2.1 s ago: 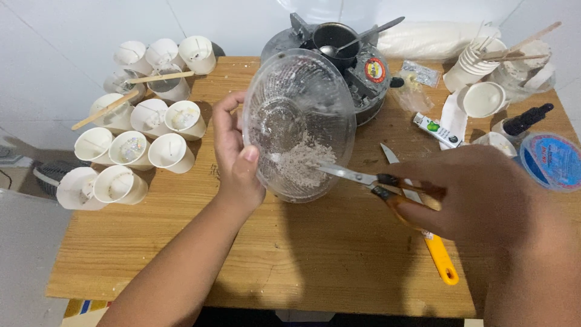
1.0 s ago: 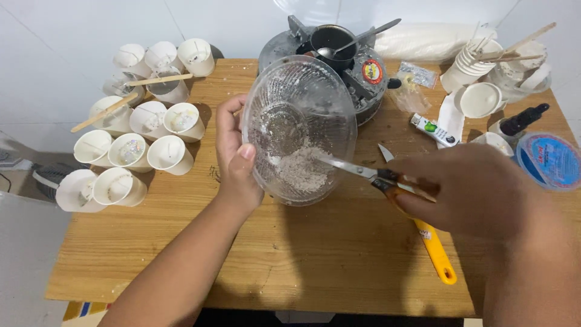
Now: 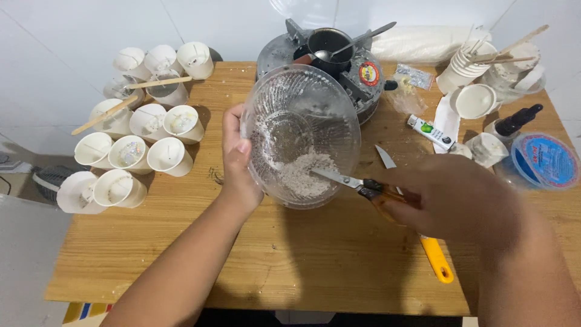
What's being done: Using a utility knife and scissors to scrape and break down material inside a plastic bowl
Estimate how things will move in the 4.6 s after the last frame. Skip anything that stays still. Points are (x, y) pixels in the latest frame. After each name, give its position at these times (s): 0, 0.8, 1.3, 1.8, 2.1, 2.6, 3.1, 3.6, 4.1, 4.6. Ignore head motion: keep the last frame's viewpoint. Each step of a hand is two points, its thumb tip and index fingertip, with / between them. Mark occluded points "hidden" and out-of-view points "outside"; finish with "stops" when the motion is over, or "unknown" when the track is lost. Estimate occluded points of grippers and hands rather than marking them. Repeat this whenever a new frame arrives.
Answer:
clear plastic bowl: (301, 136) (305, 132) (308, 134) (287, 104) (310, 109) (323, 115) (281, 98) (286, 101) (292, 105) (299, 108)
orange-handled scissors: (369, 188) (360, 190) (365, 189) (374, 163) (374, 138) (385, 127) (376, 135) (369, 144) (370, 163) (367, 159)
left hand: (248, 141)/(256, 113) (255, 153)/(255, 106) (264, 153)/(258, 108) (290, 165)/(231, 103) (313, 177)/(245, 96) (278, 148)/(269, 117) (260, 157)/(216, 108) (267, 148)/(229, 104) (267, 145)/(238, 105) (271, 148)/(242, 107)
right hand: (388, 201)/(367, 180) (377, 208)/(351, 174) (385, 203)/(359, 175) (386, 187)/(385, 163) (388, 164)/(374, 130) (393, 149)/(389, 115) (385, 161)/(379, 131) (386, 176)/(372, 138) (385, 186)/(379, 156) (383, 180)/(378, 160)

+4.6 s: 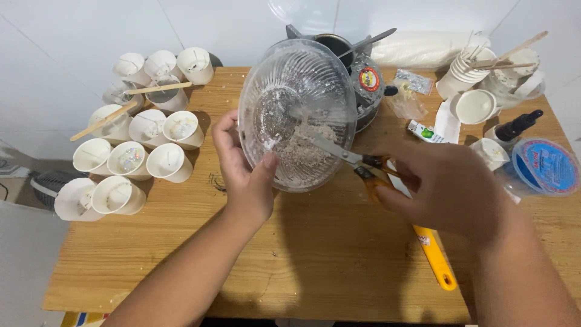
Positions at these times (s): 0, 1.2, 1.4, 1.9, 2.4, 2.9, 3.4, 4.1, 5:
clear plastic bowl: (298, 115) (292, 115) (291, 114) (298, 125) (312, 134) (306, 132) (303, 129) (311, 135) (307, 133)
orange-handled scissors: (367, 165) (359, 184) (372, 174) (356, 179) (347, 190) (356, 192) (356, 190) (341, 194) (339, 191)
left hand: (270, 156)/(241, 113) (261, 155)/(235, 111) (257, 154)/(233, 111) (243, 160)/(243, 119) (254, 173)/(255, 120) (249, 172)/(248, 119) (246, 170)/(246, 117) (258, 172)/(256, 120) (258, 162)/(256, 121)
right hand: (382, 186)/(377, 166) (375, 197)/(354, 171) (391, 190)/(373, 162) (372, 205)/(360, 180) (352, 203)/(348, 218) (361, 211)/(356, 216) (362, 206)/(365, 219) (347, 214)/(331, 200) (349, 212)/(336, 197)

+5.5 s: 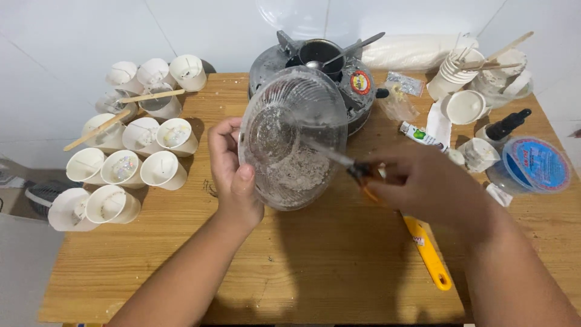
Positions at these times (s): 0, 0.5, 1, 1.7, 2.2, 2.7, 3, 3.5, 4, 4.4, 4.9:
clear plastic bowl: (293, 138) (271, 128) (276, 132) (278, 134) (278, 135) (277, 136) (281, 138) (279, 136) (280, 137) (285, 140) (285, 140)
orange-handled scissors: (359, 169) (366, 175) (364, 186) (373, 185) (375, 188) (377, 186) (365, 193) (364, 194) (362, 188) (361, 185) (362, 193)
left hand: (247, 169)/(241, 124) (225, 166)/(218, 124) (230, 162)/(225, 125) (232, 162)/(225, 124) (230, 163)/(226, 123) (228, 163)/(227, 125) (228, 162)/(230, 126) (231, 161)/(228, 124) (232, 164)/(227, 124) (234, 167)/(235, 127) (235, 165)/(237, 128)
right hand: (370, 187)/(350, 174) (386, 199)/(373, 165) (381, 204)/(362, 181) (391, 205)/(382, 177) (392, 208)/(384, 193) (400, 206)/(375, 182) (384, 206)/(350, 184) (384, 210)/(356, 187) (381, 205)/(361, 187) (381, 201)/(359, 181) (380, 210)/(353, 186)

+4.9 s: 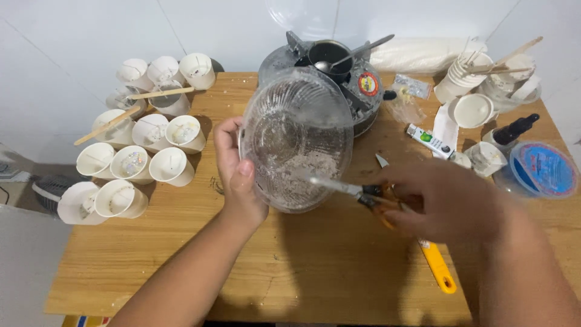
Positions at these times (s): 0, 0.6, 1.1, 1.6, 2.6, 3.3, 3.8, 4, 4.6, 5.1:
orange-handled scissors: (369, 194) (361, 208) (366, 211) (374, 207) (377, 195) (368, 200) (382, 195) (371, 198) (373, 206) (367, 206)
right hand: (387, 212)/(360, 188) (381, 221)/(379, 223) (388, 221)/(375, 223) (393, 217)/(382, 220) (392, 209)/(370, 188) (382, 210)/(379, 204) (396, 217)/(386, 186) (387, 220)/(368, 182) (391, 224)/(373, 206) (384, 219)/(377, 211)

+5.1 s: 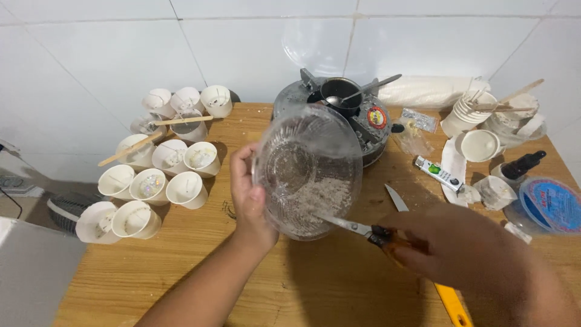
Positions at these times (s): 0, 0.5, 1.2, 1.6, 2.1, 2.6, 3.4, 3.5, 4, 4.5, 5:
orange-handled scissors: (378, 235) (392, 230) (371, 232) (379, 225) (386, 228) (383, 238) (400, 222) (391, 226) (395, 222) (388, 227) (376, 230)
left hand: (259, 185)/(264, 153) (260, 195)/(263, 151) (265, 191)/(268, 152) (266, 189)/(268, 150) (265, 189)/(270, 151) (264, 195)/(266, 150) (268, 191)/(269, 150) (264, 187)/(268, 151) (264, 187)/(268, 151) (267, 189)/(271, 152) (269, 191)/(273, 153)
right hand: (395, 249)/(387, 241) (411, 242)/(382, 218) (388, 247)/(358, 219) (397, 242)/(368, 208) (403, 242)/(392, 231) (399, 253)/(409, 259) (421, 240)/(404, 216) (408, 255)/(390, 215) (413, 244)/(394, 219) (408, 251)/(386, 220) (394, 252)/(367, 221)

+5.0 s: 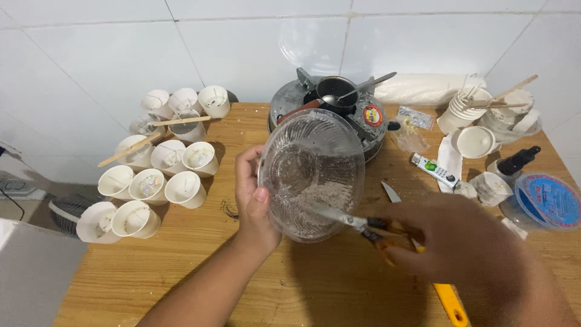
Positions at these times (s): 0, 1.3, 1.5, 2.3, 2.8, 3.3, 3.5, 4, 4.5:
orange-handled scissors: (372, 227) (383, 220) (375, 230) (370, 226) (371, 229) (368, 230) (382, 220) (373, 224) (384, 220)
left hand: (264, 189)/(268, 151) (258, 186)/(260, 150) (253, 180)/(260, 151) (261, 188)/(264, 150) stops
right hand: (390, 249)/(364, 218) (401, 243)/(376, 213) (394, 243)/(398, 244) (385, 244)/(360, 211) (388, 244)/(378, 231) (388, 244)/(386, 237) (398, 241)/(373, 210) (392, 244)/(367, 212) (399, 235)/(400, 228)

